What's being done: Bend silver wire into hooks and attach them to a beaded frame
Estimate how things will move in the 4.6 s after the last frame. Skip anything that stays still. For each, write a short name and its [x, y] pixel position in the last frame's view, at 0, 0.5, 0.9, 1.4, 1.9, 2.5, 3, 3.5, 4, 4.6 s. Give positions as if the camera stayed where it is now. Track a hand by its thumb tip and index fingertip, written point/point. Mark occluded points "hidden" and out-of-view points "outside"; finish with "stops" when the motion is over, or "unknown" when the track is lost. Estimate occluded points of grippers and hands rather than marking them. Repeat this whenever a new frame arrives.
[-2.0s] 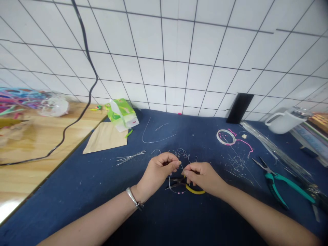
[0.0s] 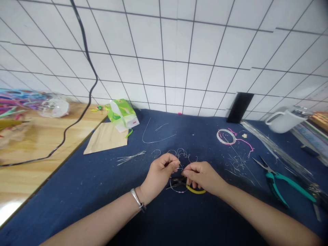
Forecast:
silver wire hoop with pink beads: [179, 180] [178, 182] [181, 178] [183, 176] [183, 175] [183, 177] [182, 178] [182, 175] [183, 175] [186, 180]
left hand: [178, 161]/[178, 165] [178, 160]/[178, 164] [180, 159]/[180, 164] [183, 163]/[186, 166] [181, 163]/[180, 171] [181, 162]/[179, 169] [181, 162]/[179, 169] [180, 158]/[176, 166] [181, 156]/[179, 164] [181, 161]/[181, 169]
right hand: [185, 173]/[184, 178] [184, 172]/[183, 178] [185, 169]/[183, 172] [191, 168]/[187, 174] [189, 168]/[188, 176] [190, 169]/[193, 179] [189, 170]/[193, 180] [189, 170]/[185, 173] [190, 169]/[185, 169] [191, 170]/[188, 173]

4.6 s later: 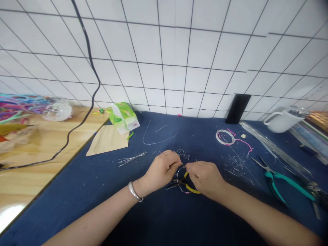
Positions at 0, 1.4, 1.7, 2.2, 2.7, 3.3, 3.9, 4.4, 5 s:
silver wire hoop with pink beads: [186, 179] [186, 184] [187, 184] [187, 186] [186, 182] [186, 186] [186, 178] [185, 179] [182, 180]
left hand: [180, 161]/[181, 168] [182, 164]/[183, 170] [182, 164]/[183, 170] [183, 162]/[181, 170] [181, 158]/[179, 167] [183, 164]/[183, 171] [186, 167]/[183, 170] [185, 165]/[185, 166] [180, 162]/[181, 167]
right hand: [191, 170]/[187, 173] [189, 170]/[188, 176] [187, 170]/[187, 174] [188, 171]/[189, 177] [188, 168]/[188, 173] [189, 168]/[191, 175] [191, 161]/[189, 169] [188, 167]/[187, 171] [187, 170]/[186, 174]

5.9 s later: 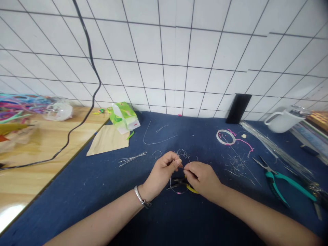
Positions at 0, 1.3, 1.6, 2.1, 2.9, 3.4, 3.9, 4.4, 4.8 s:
silver wire hoop with pink beads: [179, 180] [185, 180] [186, 180] [182, 175] [177, 178] [175, 172] [176, 172] [175, 171] [177, 168]
yellow-handled pliers: [186, 184] [186, 184] [186, 184] [186, 184] [184, 168] [190, 167] [190, 164] stops
left hand: [180, 160]/[180, 164] [183, 161]/[183, 167] [184, 164]/[184, 169] [178, 159]/[178, 165] [175, 159]/[175, 164] [172, 156]/[172, 162] [173, 156]/[173, 162] [173, 156]/[172, 162] [174, 158]/[174, 161]
right hand: [188, 171]/[187, 176] [189, 169]/[189, 174] [188, 169]/[187, 173] [194, 194]/[190, 169] [189, 180]/[187, 172] [193, 172]/[194, 169] [194, 170]/[193, 162] stops

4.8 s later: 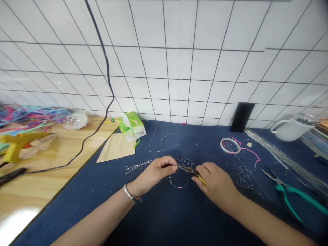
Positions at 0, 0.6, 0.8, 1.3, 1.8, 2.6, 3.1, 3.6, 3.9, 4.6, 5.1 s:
silver wire hoop with pink beads: [180, 177] [178, 179] [177, 184] [178, 182] [180, 179] [187, 188] [187, 187] [188, 187] [190, 188] [191, 188] [191, 191]
yellow-handled pliers: [195, 173] [196, 174] [196, 174] [195, 173] [193, 186] stops
left hand: [178, 167]/[177, 170] [177, 169]/[176, 173] [177, 170]/[177, 174] [178, 167]/[178, 173] [178, 164]/[179, 169] [184, 168]/[183, 177] [181, 166]/[183, 172] [182, 167]/[184, 173] [183, 168]/[185, 174] [188, 172]/[188, 172] [186, 171]/[186, 178]
right hand: [197, 178]/[197, 172] [196, 178]/[197, 172] [197, 177]/[197, 174] [196, 177]/[196, 176] [195, 179]/[191, 174] [194, 177]/[195, 185] [193, 177]/[192, 182] [191, 177]/[188, 175] [192, 177]/[191, 177] [194, 178]/[194, 180] [193, 180]/[193, 182]

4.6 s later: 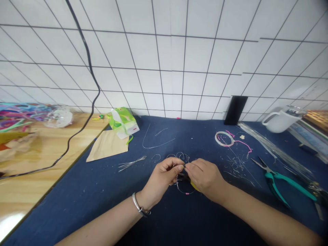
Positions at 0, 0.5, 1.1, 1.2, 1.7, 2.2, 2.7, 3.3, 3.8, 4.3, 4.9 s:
silver wire hoop with pink beads: [187, 181] [186, 184] [186, 188] [186, 188] [186, 186] [185, 186] [185, 186] [182, 186] [177, 179] [177, 179] [178, 182]
yellow-handled pliers: [188, 178] [188, 178] [188, 178] [188, 178] [188, 178] [188, 178] [188, 178] [188, 178] [186, 176] [193, 164] [191, 167]
left hand: [183, 166]/[184, 166] [181, 165]/[182, 171] [182, 169]/[183, 174] [183, 169]/[183, 174] [183, 172]/[183, 176] [183, 172]/[183, 176] [181, 172]/[182, 175] [180, 170]/[180, 173] [173, 163]/[173, 166] [174, 163]/[174, 167] [176, 165]/[176, 169]
right hand: [189, 171]/[189, 174] [188, 173]/[188, 175] [189, 175]/[190, 179] [189, 175]/[190, 179] [190, 174]/[190, 179] [189, 173]/[190, 179] [189, 172]/[189, 179] [192, 166]/[190, 177] [193, 183]/[189, 174] [193, 169]/[197, 171] [193, 172]/[197, 170]

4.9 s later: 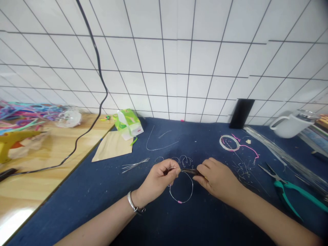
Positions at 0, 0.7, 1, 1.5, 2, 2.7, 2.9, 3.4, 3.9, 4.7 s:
right hand: [196, 177]/[202, 175] [197, 176]/[203, 176] [197, 176]/[203, 176] [197, 174]/[201, 171] [196, 174]/[198, 164] [199, 173]/[199, 166] [200, 172]/[199, 166] [201, 173]/[199, 167] [197, 175]/[200, 170] [197, 173]/[201, 167]

